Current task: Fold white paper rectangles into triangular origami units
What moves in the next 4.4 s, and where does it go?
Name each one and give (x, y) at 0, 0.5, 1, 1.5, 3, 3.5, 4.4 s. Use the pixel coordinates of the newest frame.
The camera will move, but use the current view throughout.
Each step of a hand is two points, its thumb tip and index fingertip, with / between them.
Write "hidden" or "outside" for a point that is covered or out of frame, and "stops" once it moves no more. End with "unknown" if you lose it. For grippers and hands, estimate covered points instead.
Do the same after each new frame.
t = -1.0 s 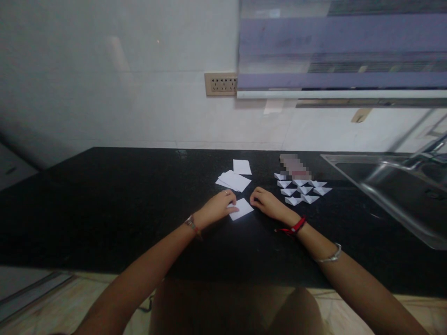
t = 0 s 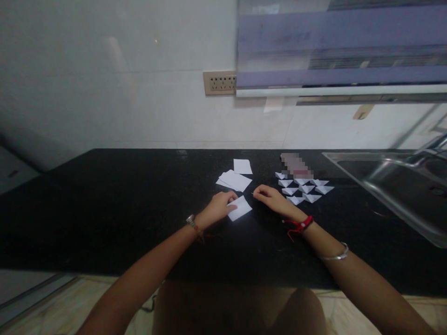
right hand: (254, 194)/(254, 198) (249, 207)/(248, 200) (249, 205)/(249, 203) (250, 207)/(251, 202) (249, 215)/(238, 215) (248, 215)/(238, 219) (256, 214)/(240, 216)

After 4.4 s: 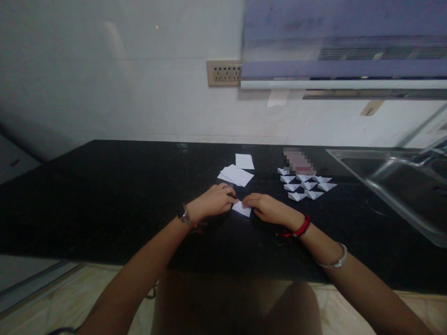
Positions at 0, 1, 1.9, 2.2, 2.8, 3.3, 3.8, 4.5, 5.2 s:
left hand: (233, 205)/(238, 205) (236, 208)/(237, 204) (235, 208)/(237, 204) (234, 209)/(238, 205) (237, 208)/(239, 203) (235, 208)/(240, 202) (235, 203)/(240, 202) (232, 203)/(231, 201) (235, 201)/(231, 199)
right hand: (257, 209)/(241, 210) (256, 211)/(242, 210) (259, 209)/(250, 210) (258, 210)/(255, 215) (256, 210)/(251, 212) (258, 210)/(258, 214) (247, 209)/(245, 206) (247, 207)/(244, 206) (248, 203)/(245, 203)

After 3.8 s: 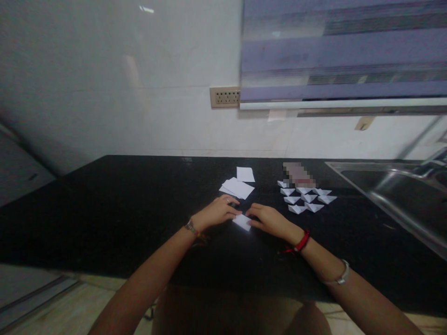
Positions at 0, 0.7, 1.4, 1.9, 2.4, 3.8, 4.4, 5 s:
white sheet of paper: (242, 221) (243, 219) (242, 214) (246, 214) (247, 217) (243, 210) (244, 214) (247, 217)
left hand: (237, 216)/(242, 215) (234, 215)/(232, 214) (236, 213)/(232, 212) (237, 214)/(234, 211) (240, 214)/(241, 216) (237, 202)/(236, 209) (239, 209)/(239, 211) (242, 213)/(244, 215)
right hand: (249, 222)/(247, 219) (248, 220)/(245, 219) (249, 216)/(247, 216) (252, 210)/(247, 212) (257, 215)/(250, 207) (255, 210)/(250, 210) (250, 212)/(245, 211) (250, 213)/(247, 216)

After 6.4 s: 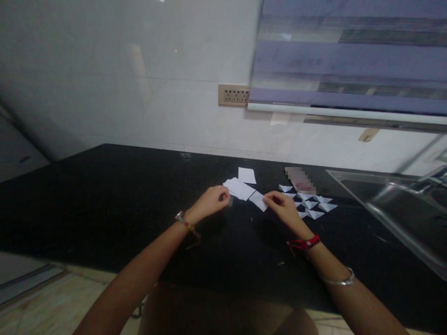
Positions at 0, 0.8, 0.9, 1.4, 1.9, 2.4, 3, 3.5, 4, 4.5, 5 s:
white sheet of paper: (259, 200) (250, 214) (251, 211) (251, 209) (251, 213) (249, 216) stops
left hand: (228, 200)/(228, 203) (234, 209)/(234, 212) (234, 210)/(236, 212) (239, 214)/(248, 209) (240, 218)/(244, 217) (241, 221)/(246, 215) stops
right hand: (264, 200)/(263, 201) (252, 218)/(250, 214) (254, 214)/(248, 207) (255, 211)/(247, 202) (261, 211)/(255, 200) (259, 214)/(255, 207) (256, 215)/(249, 216) (255, 217)/(250, 220) (253, 218)/(252, 224) (252, 218)/(253, 224) (257, 216)/(248, 216)

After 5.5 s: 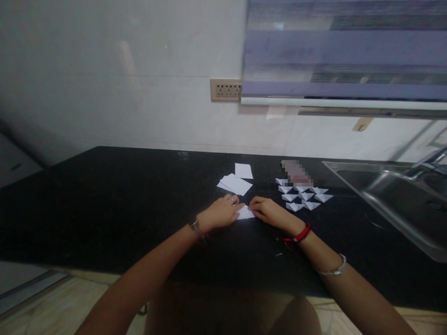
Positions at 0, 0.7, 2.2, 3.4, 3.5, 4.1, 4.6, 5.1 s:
left hand: (239, 214)/(244, 207) (239, 214)/(243, 207) (237, 213)/(234, 211) (236, 206)/(236, 203) (236, 205)/(235, 202) (241, 217)/(245, 210) (240, 216)/(242, 215) (240, 221)/(246, 219)
right hand: (253, 211)/(248, 213) (259, 214)/(254, 214) (253, 213)/(248, 214) (250, 210)/(244, 198) (250, 208)/(244, 199) (251, 213)/(248, 216) (250, 215)/(244, 215) (251, 215)/(244, 214)

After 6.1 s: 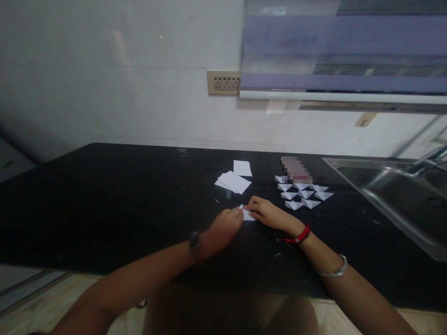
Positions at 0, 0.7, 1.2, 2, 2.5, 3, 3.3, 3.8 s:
left hand: (237, 220)/(244, 217) (237, 220)/(243, 221) (235, 218)/(242, 219) (233, 220)/(237, 220) (232, 219)/(231, 220) (236, 219)/(233, 220) (234, 214)/(235, 216) (237, 212)/(240, 212)

